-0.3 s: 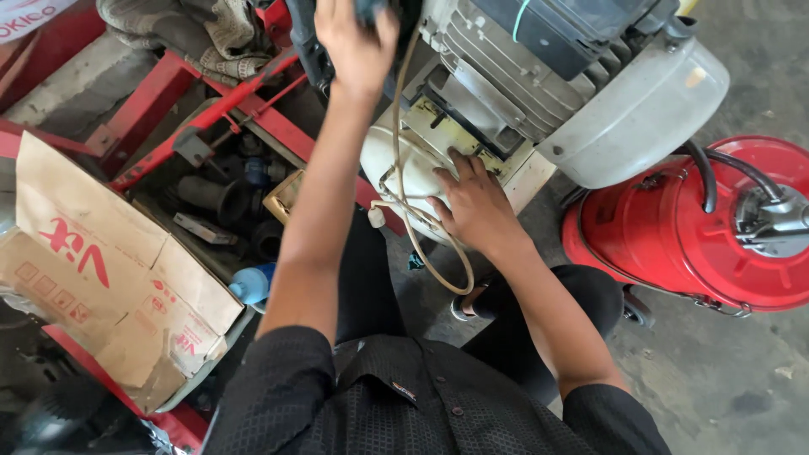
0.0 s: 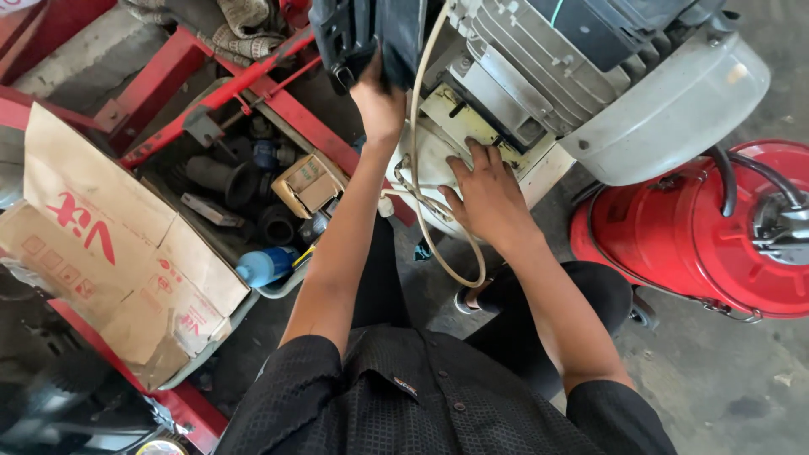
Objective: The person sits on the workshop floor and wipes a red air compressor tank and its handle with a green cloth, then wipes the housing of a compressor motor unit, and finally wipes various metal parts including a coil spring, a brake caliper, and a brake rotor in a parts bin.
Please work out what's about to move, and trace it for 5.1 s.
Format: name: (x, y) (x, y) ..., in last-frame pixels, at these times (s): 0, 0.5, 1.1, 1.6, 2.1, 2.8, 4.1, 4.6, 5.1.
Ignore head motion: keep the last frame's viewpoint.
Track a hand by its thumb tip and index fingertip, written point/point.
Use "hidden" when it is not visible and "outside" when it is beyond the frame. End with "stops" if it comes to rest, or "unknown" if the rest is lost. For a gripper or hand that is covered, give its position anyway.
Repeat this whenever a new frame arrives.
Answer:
green cloth: (363, 61) (385, 72) (404, 110) (398, 164) (395, 167) (392, 172) (382, 174) (412, 163) hidden
left hand: (391, 76)/(380, 37) (389, 75)/(394, 74) (409, 116)/(421, 124) (402, 168)/(402, 155) (391, 143)/(402, 145) (398, 165)/(398, 170) (389, 163)/(389, 166) (438, 186)/(419, 172) (484, 209)/(504, 201)
right hand: (443, 190)/(452, 159) (447, 188)/(455, 158) (447, 180)/(456, 151) (453, 175)/(460, 146) (460, 173)/(466, 148) (457, 167)/(463, 137) (457, 156)/(461, 132) (455, 157)/(462, 133) (453, 160)/(455, 137)

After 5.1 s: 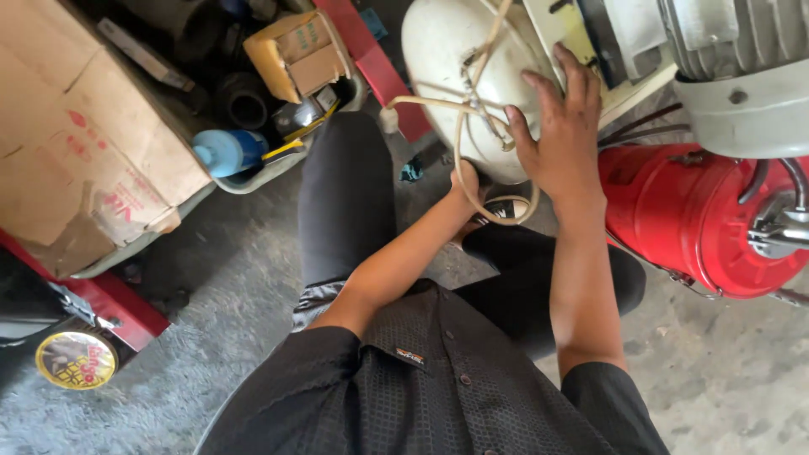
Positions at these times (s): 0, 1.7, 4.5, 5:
flattened Vit cardboard box: (82, 133) hidden outside outside
right hand: (510, 108)/(528, 78) (159, 115)/(154, 84) unknown

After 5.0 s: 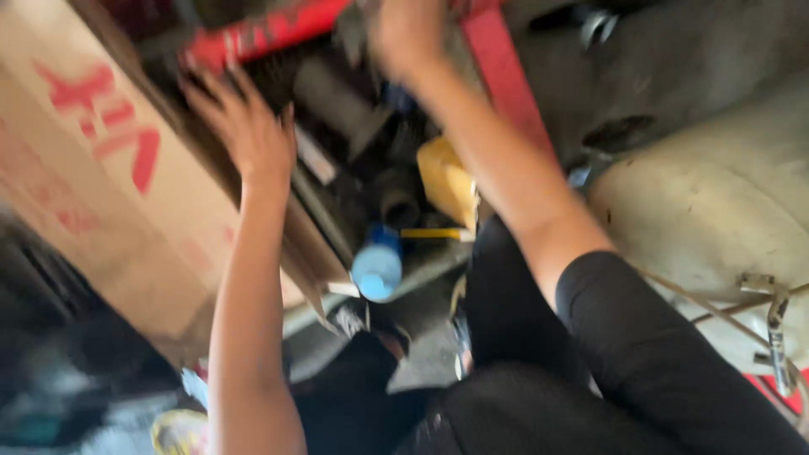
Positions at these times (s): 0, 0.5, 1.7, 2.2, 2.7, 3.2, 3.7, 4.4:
green cloth: hidden hidden hidden (658, 29) (482, 38) (473, 85) (434, 130) hidden
left hand: (290, 105)/(224, 63) (297, 126)/(230, 87) (312, 118)/(236, 71) (314, 114)/(232, 76) (309, 122)/(236, 84) (367, 161)/(339, 102) (342, 165)/(326, 143) (360, 260)/(316, 230)
right hand: (325, 34)/outside outside outside (485, 23)/outside (483, 59)/(476, 32) (482, 91)/(483, 78) (431, 137)/(437, 111) (415, 136)/(433, 87)

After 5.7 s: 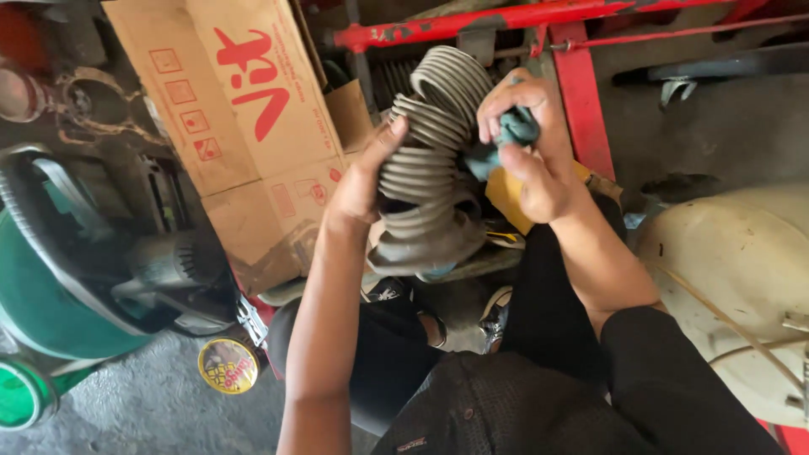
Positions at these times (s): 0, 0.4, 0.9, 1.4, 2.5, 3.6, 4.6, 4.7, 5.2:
green cloth: (511, 131) (452, 99) (448, 124) (426, 151) (419, 143) hidden hidden hidden hidden
grey ribbed coil-shaped boot: (427, 171) (418, 178) (422, 189) (412, 201) (400, 195) (442, 126) (448, 149) stops
left hand: (397, 121)/(419, 111) (388, 114)/(433, 124) (397, 118)/(446, 129) (384, 132)/(423, 131) (369, 117)/(407, 125) (460, 118)/(425, 83) (456, 187)/(459, 152) (458, 187)/(464, 145) (467, 188)/(460, 146)
right hand: (502, 147)/(478, 127) (439, 109)/(425, 65) (449, 112)/(433, 99) (415, 161)/(410, 145) (411, 150)/(426, 124) (475, 106)/(514, 59) (509, 93)/(532, 71) (499, 103)/(525, 79) (497, 113)/(517, 96)

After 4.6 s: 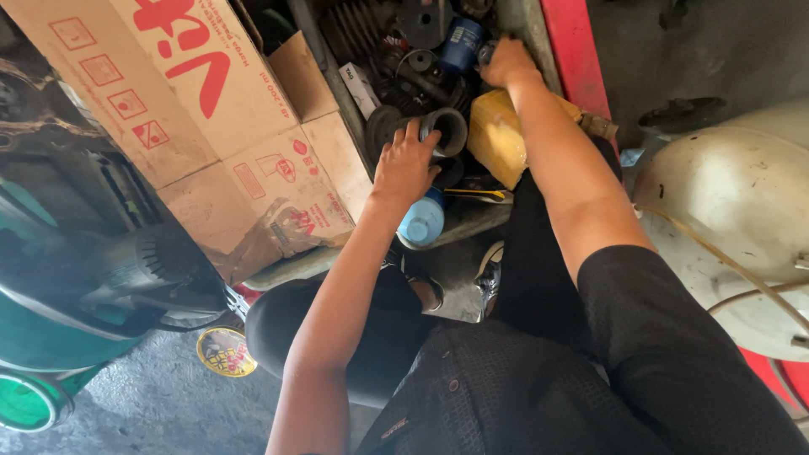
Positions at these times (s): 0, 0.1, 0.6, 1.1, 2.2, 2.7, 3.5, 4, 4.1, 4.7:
green cloth: hidden hidden hidden hidden hidden (442, 161) (417, 151) (464, 89) (476, 82) (443, 86)
grey ribbed coil-shaped boot: (423, 133) (424, 132) (425, 135) (428, 138) hidden hidden (432, 186) (432, 186) hidden hidden
round metal part: (488, 54) (487, 54) (483, 64) (496, 46) (414, 159) (419, 169) (420, 159) (447, 107) (453, 112) (431, 114)
left hand: (436, 171)/(435, 135) (437, 172)/(439, 127) (447, 173)/(435, 128) (451, 146)/(432, 108) (382, 121)/(398, 92) (394, 96)/(428, 87) (379, 64)/(443, 91) (408, 78)/(421, 68) (421, 91)/(442, 79) (462, 97)/(441, 63)
right hand: (485, 62)/(508, 35) (475, 73)/(501, 45) (474, 85)/(494, 64) (485, 67)/(523, 55) (422, 151)/(388, 111) (441, 168)/(402, 118) (451, 135)/(411, 104) (480, 72)/(467, 60) (487, 67)/(473, 57) (495, 86)/(450, 55)

